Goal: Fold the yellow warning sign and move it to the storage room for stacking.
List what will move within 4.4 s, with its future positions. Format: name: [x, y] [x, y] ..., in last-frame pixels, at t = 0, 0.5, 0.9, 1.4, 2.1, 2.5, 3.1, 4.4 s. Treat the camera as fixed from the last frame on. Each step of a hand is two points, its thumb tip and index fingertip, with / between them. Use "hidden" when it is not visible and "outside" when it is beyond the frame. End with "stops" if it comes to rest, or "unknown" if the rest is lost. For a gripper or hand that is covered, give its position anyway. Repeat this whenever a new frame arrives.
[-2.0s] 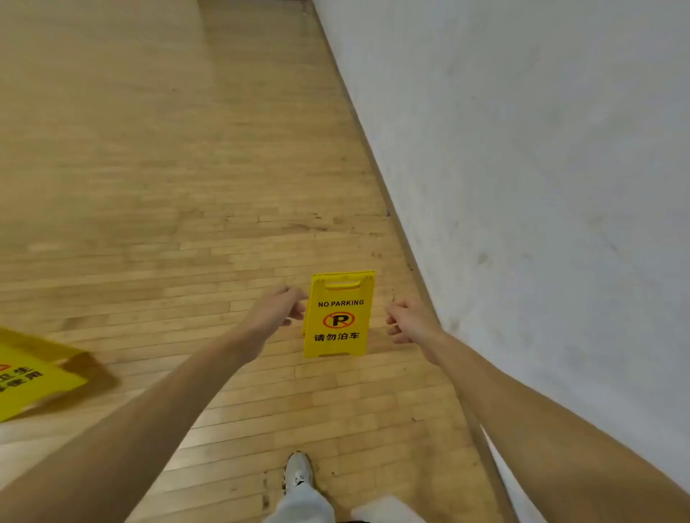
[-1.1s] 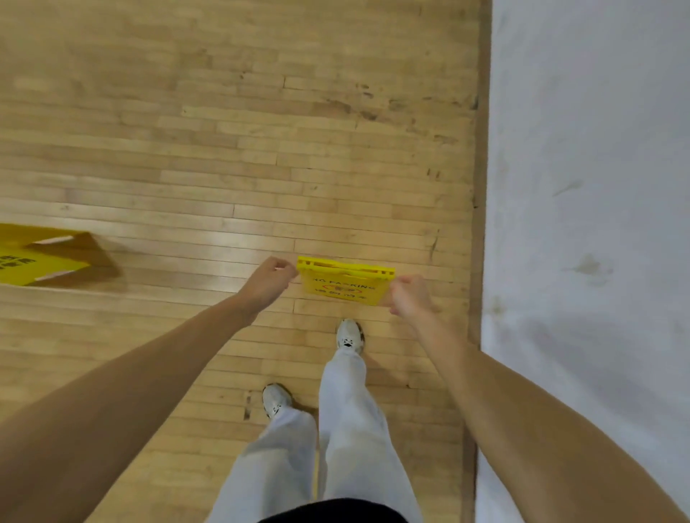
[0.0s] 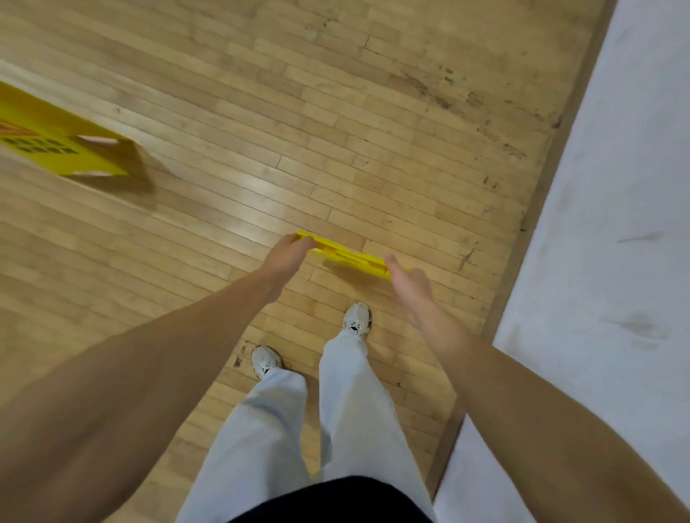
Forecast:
yellow No Parking sign: [345, 257] [217, 247] [59, 235] outside outside outside outside [1, 133]
left hand: [316, 239]/[312, 239] [63, 221]/[55, 234] outside outside outside outside outside outside
right hand: [387, 245]/[394, 276] [166, 234]/[211, 276] outside outside outside outside outside outside

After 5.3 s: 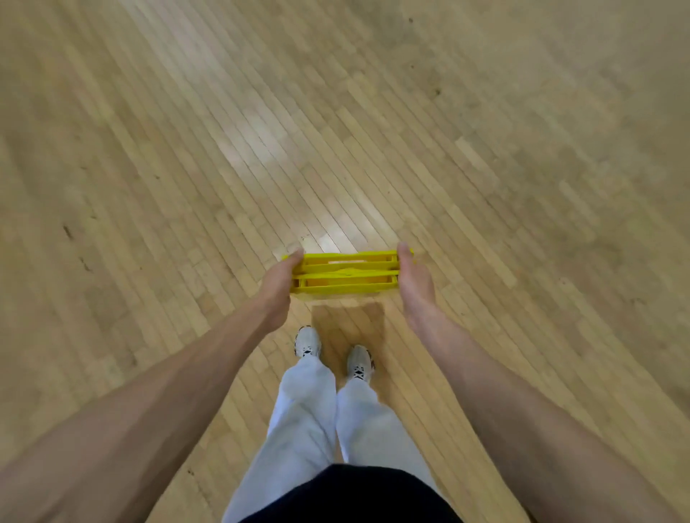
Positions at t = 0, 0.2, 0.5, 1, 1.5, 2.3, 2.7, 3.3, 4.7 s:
yellow No Parking sign: [345, 285] [302, 291] [196, 351] outside outside hidden hidden hidden hidden
yellow Cleaning in Progress sign: [345, 262] [303, 253] [207, 283] [2, 507] outside outside outside outside hidden
left hand: [303, 251]/[314, 260] [242, 265]/[257, 271] [93, 354]/[120, 350] outside outside unknown
right hand: [400, 241]/[393, 256] [348, 219]/[347, 241] [194, 245]/[225, 265] outside outside unknown

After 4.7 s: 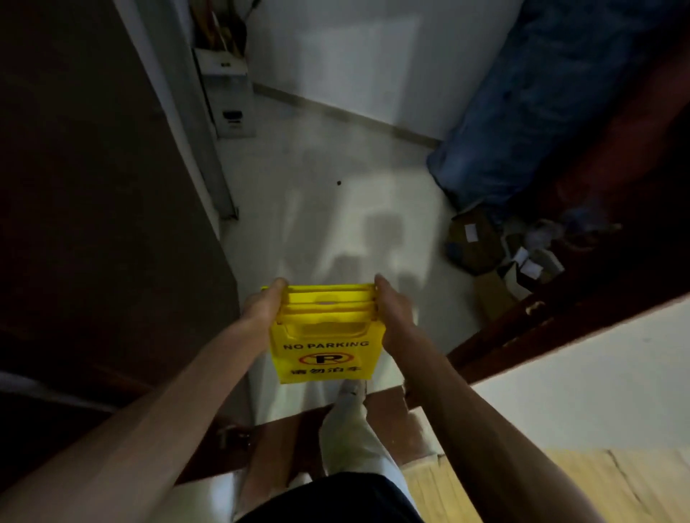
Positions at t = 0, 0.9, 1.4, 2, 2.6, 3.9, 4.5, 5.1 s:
yellow No Parking sign: [327, 345] [386, 248] [437, 245] [470, 275] [460, 300] [463, 342] [480, 323] [447, 315]
yellow Cleaning in Progress sign: [329, 294] [425, 173] [479, 166] [531, 214] [526, 250] [529, 313] [554, 272] hidden
left hand: [286, 281]/[286, 295] [405, 153]/[400, 164] [473, 142]/[466, 153] [555, 188]/[533, 202] [555, 247]/[544, 248] [547, 304]/[536, 299] [551, 268]/[552, 262] [467, 246]/[457, 249]
right hand: [373, 268]/[371, 292] [458, 176]/[448, 185] [509, 172]/[490, 194] [551, 229]/[524, 241] [524, 254]/[502, 261] [506, 319]/[500, 311] [508, 285]/[510, 280] [414, 270]/[408, 280]

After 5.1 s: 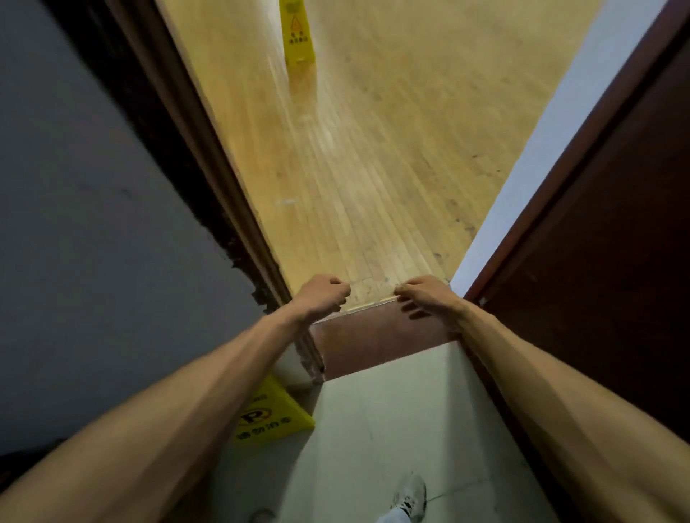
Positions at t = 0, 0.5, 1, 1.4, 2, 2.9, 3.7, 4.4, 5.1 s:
left hand: [351, 285]/[357, 294] [415, 179]/[418, 198] [368, 101]/[375, 111] [362, 64]/[369, 70] [383, 3]/[388, 6] outside outside outside outside
right hand: [399, 287]/[397, 294] [470, 194]/[460, 197] [412, 116]/[409, 123] [401, 79]/[399, 86] [413, 13]/[411, 20] outside outside outside outside

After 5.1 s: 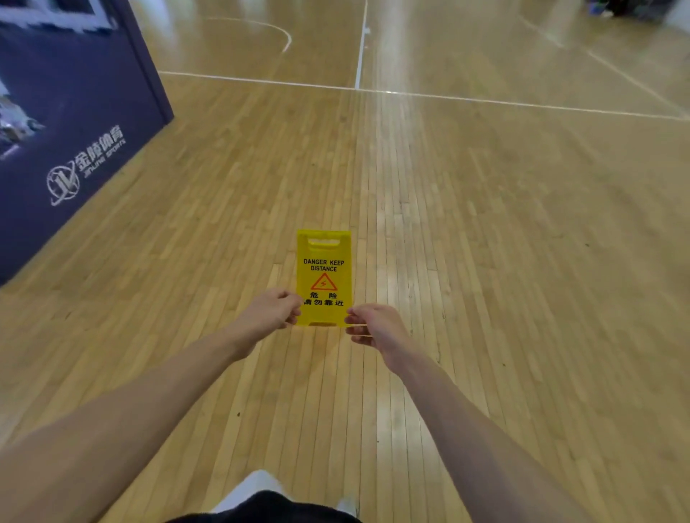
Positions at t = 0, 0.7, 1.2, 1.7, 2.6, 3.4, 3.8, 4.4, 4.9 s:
yellow Danger Keep Distance sign: [323, 278] [323, 278] [323, 278] [324, 275] [297, 280] [162, 331] [84, 424] outside outside
left hand: [298, 302]/[304, 305] [273, 206]/[278, 213] [287, 213]/[288, 221] [302, 223]/[300, 233] [272, 236]/[271, 236] [71, 313]/[85, 328] outside outside outside
right hand: [352, 312]/[344, 314] [313, 225]/[311, 231] [337, 223]/[339, 234] [347, 228]/[353, 239] [314, 224]/[318, 228] [133, 258]/[163, 274] outside/[39, 356] outside outside

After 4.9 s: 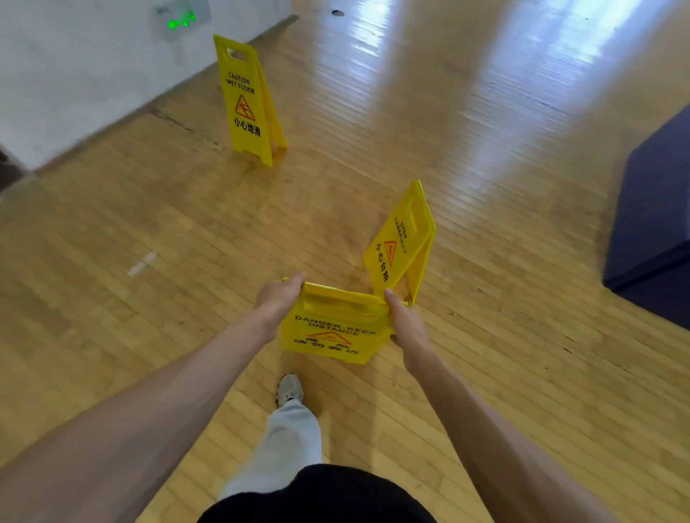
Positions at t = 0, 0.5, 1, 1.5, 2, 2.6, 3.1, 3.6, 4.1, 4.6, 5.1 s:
yellow Danger Keep Distance sign: [336, 322] [333, 234] [382, 194] [388, 194] [396, 210] [409, 208] [396, 204] [391, 196] [378, 148] [272, 81] [28, 53]
yellow Step Carefully sign: [400, 246] [400, 246] [400, 246] [400, 246] [400, 246] [412, 247] [390, 249] [386, 244] [379, 190] [294, 115] [96, 70]
left hand: [301, 267]/[296, 284] [320, 187]/[312, 210] [366, 168]/[359, 181] [380, 177]/[375, 181] [398, 184]/[388, 194] [420, 183]/[412, 185] [407, 185]/[402, 193] [388, 182]/[386, 185] [372, 109]/[367, 133] [247, 46]/[254, 51] outside
right hand: [384, 287]/[383, 301] [382, 220]/[381, 238] [407, 207]/[397, 220] [408, 207]/[397, 233] [416, 226]/[403, 244] [443, 222]/[425, 245] [419, 226]/[417, 245] [420, 210]/[409, 217] [421, 145]/[413, 163] [318, 47]/[314, 66] outside/[96, 26]

